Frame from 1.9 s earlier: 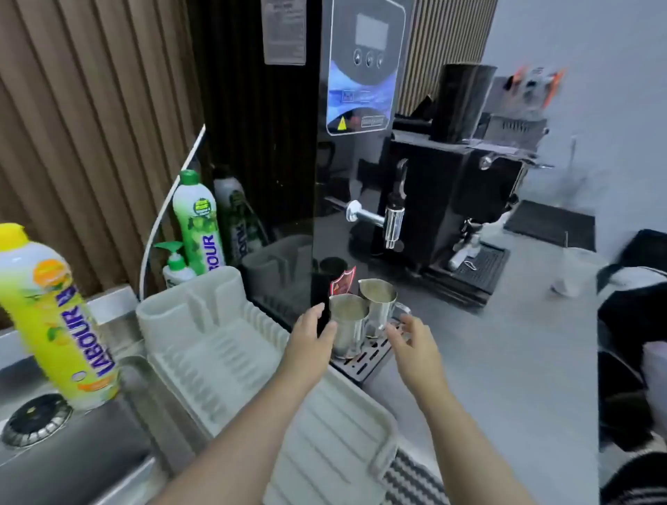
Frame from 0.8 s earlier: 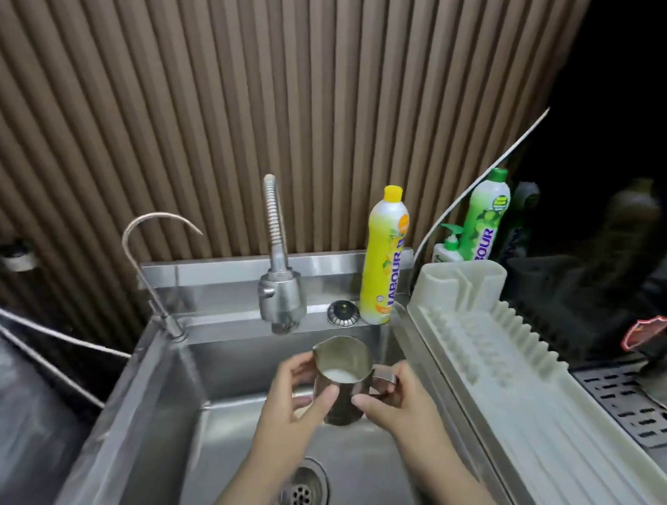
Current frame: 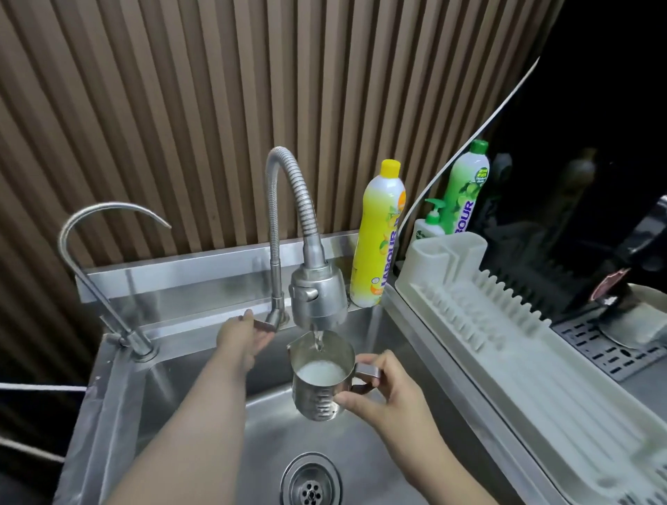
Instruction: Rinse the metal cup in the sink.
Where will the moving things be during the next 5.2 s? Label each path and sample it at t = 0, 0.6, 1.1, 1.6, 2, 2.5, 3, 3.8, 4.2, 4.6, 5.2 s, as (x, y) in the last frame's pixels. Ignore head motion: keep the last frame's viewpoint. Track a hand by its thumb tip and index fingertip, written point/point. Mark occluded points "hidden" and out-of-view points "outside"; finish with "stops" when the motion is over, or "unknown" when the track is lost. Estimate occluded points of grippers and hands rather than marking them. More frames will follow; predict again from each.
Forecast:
stainless steel cup with handle: (321, 375) (325, 390) (324, 376) (324, 357) (323, 347) (323, 347) (322, 352) stops
left hand: (254, 313)/(259, 322) (282, 352)/(302, 349) (316, 393)/(300, 350) (318, 382)/(295, 336) (324, 376)/(298, 326) (322, 377)/(301, 325) (319, 382)/(296, 327) (323, 385)/(301, 331) stops
right hand: (333, 402)/(353, 380) (338, 416)/(353, 390) (346, 398)/(355, 370) (342, 377)/(349, 341) (340, 364)/(350, 329) (341, 362)/(352, 325) (339, 368)/(351, 330) (341, 367)/(352, 332) (341, 366)/(353, 329) (339, 372)/(353, 335) (341, 371)/(356, 335)

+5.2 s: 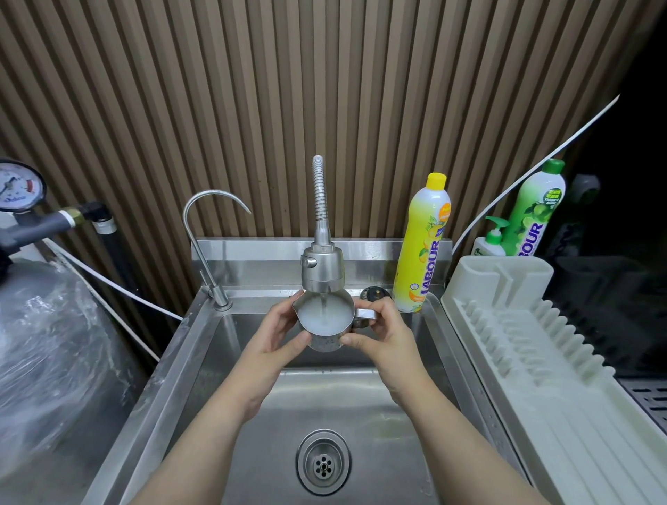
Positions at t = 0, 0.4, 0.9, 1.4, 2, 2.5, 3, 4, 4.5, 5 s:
stainless steel cup with handle: (325, 320) (325, 333) (325, 322) (325, 319) (324, 320) (326, 401) (330, 492) (322, 351) (296, 371) (335, 343)
left hand: (314, 338)/(310, 296) (315, 355)/(314, 315) (314, 343)/(312, 302) (314, 338)/(310, 296) (312, 338)/(308, 295) (311, 400)/(315, 378) (317, 455)/(317, 485) (305, 347)/(308, 325) (300, 341)/(291, 338) (322, 360)/(316, 331)
right hand: (339, 339)/(351, 309) (338, 356)/(351, 332) (338, 342)/(351, 315) (338, 337)/(349, 308) (338, 339)/(352, 311) (341, 409)/(360, 397) (335, 470)/(343, 483) (341, 353)/(367, 349) (319, 358)/(339, 361) (351, 353)/(379, 345)

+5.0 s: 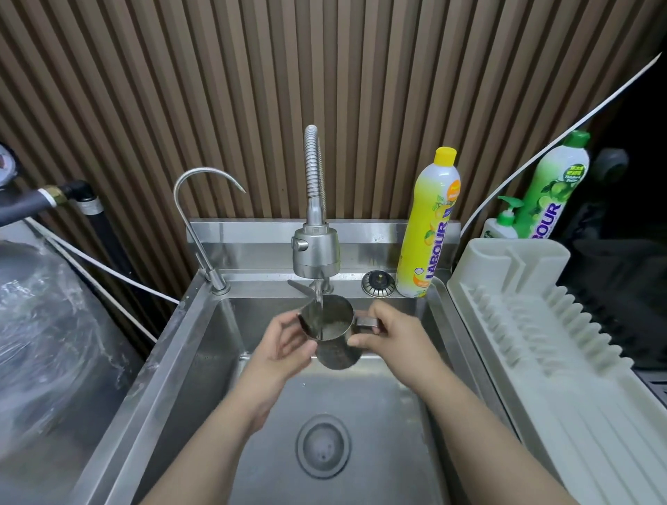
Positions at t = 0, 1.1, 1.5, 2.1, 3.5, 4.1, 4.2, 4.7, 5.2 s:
stainless steel cup with handle: (331, 330) (326, 309) (286, 330) (340, 331) (318, 303) (320, 357) (337, 356) (316, 304) (315, 384)
left hand: (316, 348)/(312, 318) (319, 342)/(307, 296) (300, 321)/(287, 285) (333, 367)/(318, 328) (310, 333)/(304, 282) (317, 349)/(295, 334) (322, 361)/(311, 342) (313, 329)/(310, 277) (312, 384)/(310, 368)
right hand: (348, 341)/(378, 334) (346, 331)/(347, 312) (311, 343)/(339, 343) (352, 335)/(361, 319) (337, 328)/(335, 294) (338, 340)/(361, 324) (342, 338)/(364, 319) (328, 329)/(343, 322) (336, 380)/(359, 371)

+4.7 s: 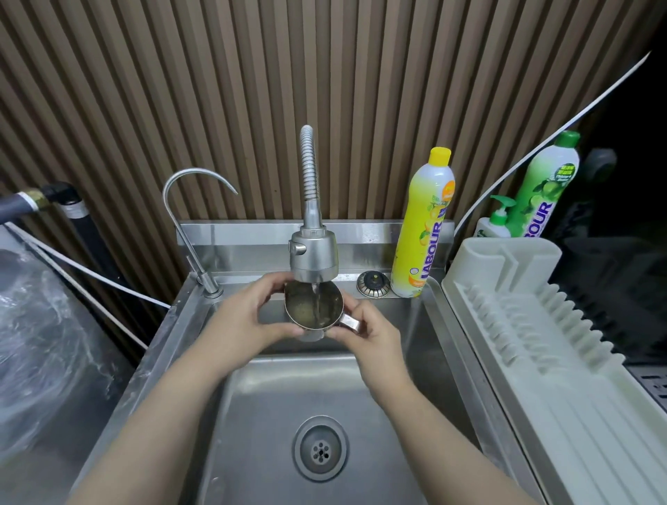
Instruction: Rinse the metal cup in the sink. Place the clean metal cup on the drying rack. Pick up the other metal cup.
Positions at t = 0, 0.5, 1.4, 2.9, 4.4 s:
stainless steel cup with handle: (314, 309) (318, 387) (362, 436) (554, 294) (542, 313)
stainless steel cup with handle: hidden hidden hidden outside (320, 374)
left hand: (311, 335)/(307, 282) (310, 389)/(307, 372) (364, 427)/(362, 415) (630, 313)/(631, 319) (316, 381)/(305, 350)
right hand: (325, 333)/(341, 326) (334, 384)/(358, 374) (379, 408)/(395, 401) outside (330, 388)/(362, 371)

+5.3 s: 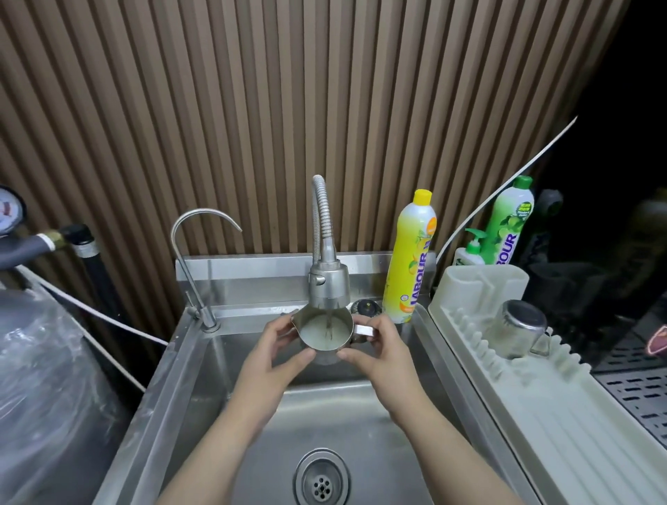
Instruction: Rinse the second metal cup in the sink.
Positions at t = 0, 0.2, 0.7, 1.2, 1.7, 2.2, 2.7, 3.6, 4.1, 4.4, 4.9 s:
left hand: (318, 352)/(304, 316) (315, 354)/(304, 318) (321, 363)/(307, 326) (321, 339)/(310, 304) (328, 347)/(311, 307) (330, 361)/(313, 321) (323, 361)/(313, 323) stops
right hand: (338, 354)/(350, 323) (339, 355)/(348, 322) (342, 362)/(349, 330) (344, 342)/(356, 313) (344, 347)/(358, 317) (344, 359)/(355, 328) stops

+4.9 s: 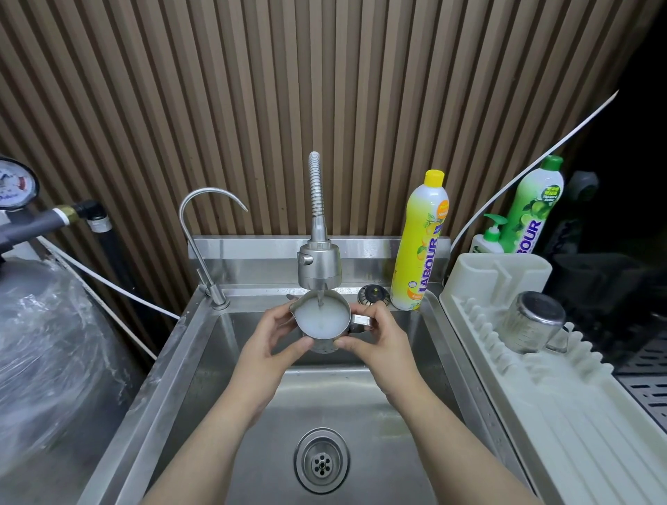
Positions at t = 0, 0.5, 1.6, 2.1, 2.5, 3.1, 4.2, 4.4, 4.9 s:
stainless steel cup with handle: (322, 321) (319, 397) (322, 422) (320, 350) (294, 363) (315, 329) (304, 362) (342, 367) (304, 329)
left hand: (314, 341)/(303, 306) (310, 399)/(305, 379) (312, 397)/(311, 406) (303, 347)/(301, 325) (301, 338)/(283, 330) (309, 342)/(304, 303) (308, 342)/(280, 336) (326, 368)/(310, 362) (307, 332)/(300, 293)
right hand: (336, 343)/(349, 317) (336, 398)/(356, 392) (334, 395)/(345, 405) (340, 340)/(364, 337) (319, 345)/(339, 351) (332, 346)/(360, 345) (326, 341)/(347, 342) (340, 343)/(369, 330) (327, 338)/(348, 338)

